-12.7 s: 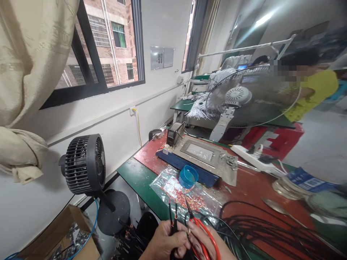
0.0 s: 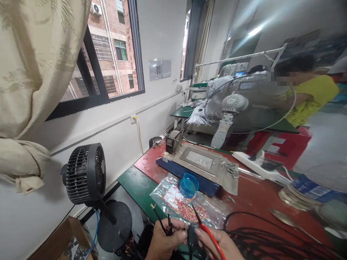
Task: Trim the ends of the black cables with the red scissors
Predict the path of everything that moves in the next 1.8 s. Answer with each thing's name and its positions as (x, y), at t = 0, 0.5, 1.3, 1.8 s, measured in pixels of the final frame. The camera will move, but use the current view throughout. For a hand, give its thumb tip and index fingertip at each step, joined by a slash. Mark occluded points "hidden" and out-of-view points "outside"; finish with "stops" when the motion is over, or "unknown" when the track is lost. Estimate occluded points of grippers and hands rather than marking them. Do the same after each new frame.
left hand: (187, 232)/(187, 229) (187, 233)/(188, 236) (182, 234)/(187, 242) (184, 236)/(185, 245)

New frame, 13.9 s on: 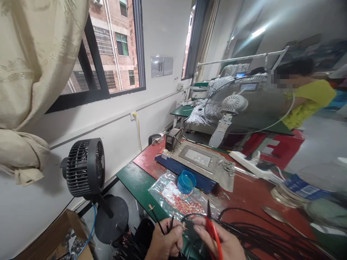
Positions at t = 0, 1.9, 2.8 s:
red scissors: (211, 227) (204, 230) (194, 230)
left hand: (181, 225)/(182, 229) (185, 227)/(187, 228) (178, 222)/(180, 238)
right hand: (192, 230)/(190, 226) (193, 226)/(194, 244) (185, 224)/(187, 241)

